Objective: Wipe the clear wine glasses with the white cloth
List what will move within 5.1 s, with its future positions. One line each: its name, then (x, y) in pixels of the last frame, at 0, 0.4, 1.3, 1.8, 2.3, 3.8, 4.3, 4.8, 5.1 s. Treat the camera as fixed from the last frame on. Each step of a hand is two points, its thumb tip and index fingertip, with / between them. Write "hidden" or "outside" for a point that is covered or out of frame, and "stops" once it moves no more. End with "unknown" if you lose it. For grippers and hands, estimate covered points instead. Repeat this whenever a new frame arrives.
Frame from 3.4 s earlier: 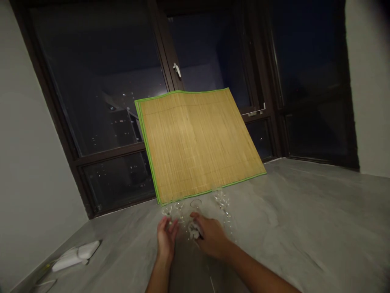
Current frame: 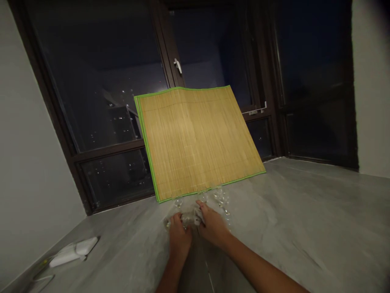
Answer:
white cloth: (196, 216) (195, 219) (194, 217) (195, 215) (199, 214) (190, 239) (194, 240) (192, 237) (194, 233)
clear wine glass: (185, 220) (184, 220) (184, 219) (187, 217) (188, 218) (188, 215) (193, 213) (199, 210) (202, 207)
right hand: (204, 224)/(197, 202) (198, 226)/(195, 203) (200, 222)/(195, 207) (199, 212)/(200, 200) (203, 214)/(201, 203) (199, 240)/(183, 227) (202, 240)/(191, 228) (199, 237)/(192, 228) (201, 232)/(198, 226)

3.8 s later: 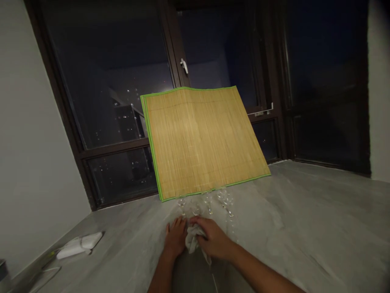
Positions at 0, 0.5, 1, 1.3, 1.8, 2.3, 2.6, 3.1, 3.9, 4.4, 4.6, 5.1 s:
white cloth: (194, 238) (197, 240) (195, 236) (198, 232) (202, 227) (200, 231) (196, 232) (200, 217) (201, 213) (201, 218) (201, 220) (256, 194)
clear wine glass: (193, 214) (197, 213) (203, 209) (206, 207) (211, 205) stops
clear wine glass: (182, 203) (182, 203) (182, 203) (182, 203) (182, 203) (178, 211) (181, 213) (191, 216) (191, 216) (194, 219) (194, 219) (209, 223)
left hand: (185, 231)/(188, 221) (184, 226)/(188, 223) (184, 225)/(185, 221) (183, 225)/(184, 221) (185, 225)/(187, 221) (182, 219)/(174, 213) (183, 220)/(181, 211) (190, 226)/(197, 219) (183, 223)/(186, 214) (190, 223)/(192, 215) (190, 223)/(193, 216) (216, 235)/(216, 234)
right hand: (203, 240)/(187, 226) (205, 239)/(195, 227) (202, 236)/(195, 227) (204, 231)/(201, 226) (210, 227)/(206, 223) (202, 234)/(201, 226) (201, 235)/(193, 215) (205, 222)/(197, 207) (204, 218)/(199, 203) (201, 218)/(200, 202) (199, 218)/(199, 204) (254, 189)/(261, 185)

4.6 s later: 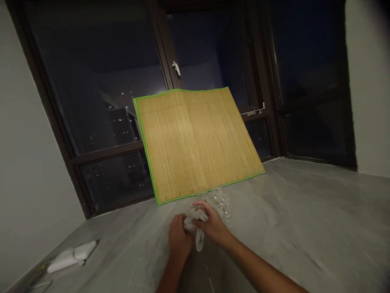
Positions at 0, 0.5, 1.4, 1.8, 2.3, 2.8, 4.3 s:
white cloth: (196, 223) (250, 193) (235, 198) stops
clear wine glass: (206, 207) (206, 207) (206, 207) (206, 207) (206, 207) (207, 205) (192, 206)
clear wine glass: (190, 222) (205, 225) (211, 220) (212, 219) (212, 219) (212, 216) (191, 218)
left hand: (186, 227)/(189, 219) (212, 237)/(212, 236) (213, 235)/(211, 230) (200, 230)/(201, 229) (223, 247)/(212, 223) (226, 245)/(220, 219) (203, 230)/(204, 218)
right hand: (193, 221)/(193, 206) (247, 189)/(255, 184) (237, 195)/(241, 188) (236, 194)/(239, 186) (235, 194)/(237, 188) stops

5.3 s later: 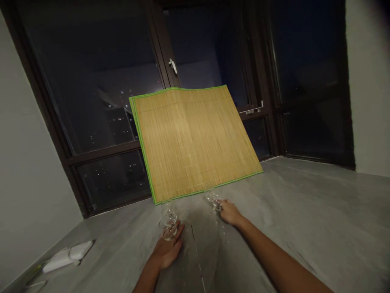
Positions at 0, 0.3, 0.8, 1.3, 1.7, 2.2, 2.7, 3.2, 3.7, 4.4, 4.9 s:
white cloth: (218, 207) (210, 209) (195, 215) (188, 218) (199, 214) (200, 213) (201, 212) (201, 213) (200, 214) (201, 207) (201, 205)
clear wine glass: (169, 230) (170, 228) (172, 227) (169, 226) (168, 229) (168, 228) (167, 227) (168, 227) (168, 228) (171, 228) (182, 233)
clear wine glass: (210, 199) (203, 200) (187, 208) (181, 210) stops
clear wine glass: (215, 203) (208, 207) (191, 214) (183, 217) stops
left hand: (181, 239)/(183, 225) (182, 239)/(183, 225) (182, 239)/(184, 224) (179, 240)/(183, 224) (179, 247)/(181, 227) (181, 249)/(180, 231) (169, 248)/(168, 244) (174, 254)/(170, 251) (174, 255)/(171, 250) (175, 242)/(176, 243) (181, 244)/(183, 248)
right hand: (223, 212)/(215, 206) (215, 215)/(206, 207) (197, 217)/(192, 214) (190, 220)/(187, 216) (201, 218)/(197, 209) (204, 218)/(202, 199) (205, 220)/(204, 199) (203, 224)/(202, 201) (205, 223)/(203, 200) (207, 212)/(207, 192) (206, 209)/(209, 191)

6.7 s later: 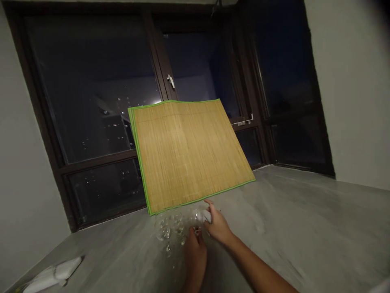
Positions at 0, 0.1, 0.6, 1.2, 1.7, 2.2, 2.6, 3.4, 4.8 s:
white cloth: (205, 216) (203, 217) (207, 216) (206, 213) (203, 222) (201, 229) (204, 226) (202, 222) (201, 224)
clear wine glass: (197, 218) (195, 219) (198, 218) (201, 221) (198, 224) (198, 228) (200, 228) (196, 218) (198, 221)
left hand: (198, 231)/(200, 229) (194, 232)/(196, 229) (194, 234)/(196, 232) (194, 237)/(197, 234) (189, 244)/(193, 244) (189, 247)/(193, 247) (193, 243)/(197, 246) (199, 231)/(201, 228) (200, 232)/(194, 221)
right hand: (209, 222)/(205, 200) (206, 224)/(200, 200) (206, 221)/(201, 201) (210, 217)/(204, 200) (206, 222)/(198, 209) (205, 228)/(193, 214) (209, 220)/(200, 207) (204, 225)/(198, 210) (206, 229)/(199, 209)

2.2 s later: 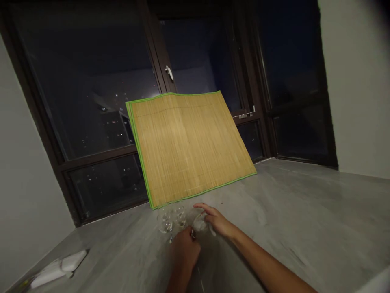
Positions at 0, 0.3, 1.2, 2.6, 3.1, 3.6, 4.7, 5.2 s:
white cloth: (203, 221) (206, 219) (204, 215) (203, 217) (207, 212) (219, 204) (205, 221) (203, 215)
clear wine glass: (199, 221) (202, 221) (197, 211) (199, 214) (204, 211) (213, 201) stops
left hand: (191, 240)/(195, 240) (195, 236)/(199, 238) (201, 224)/(203, 221) (202, 224)/(196, 214) (198, 225)/(198, 219) (192, 233)/(190, 233) (189, 224)/(186, 225) (191, 221)/(190, 224)
right hand: (207, 221)/(195, 208) (210, 213)/(202, 200) (205, 218)/(200, 203) (208, 222)/(200, 203) (206, 219)/(205, 202) (222, 207)/(225, 195) (212, 224)/(201, 209) (213, 222)/(201, 207)

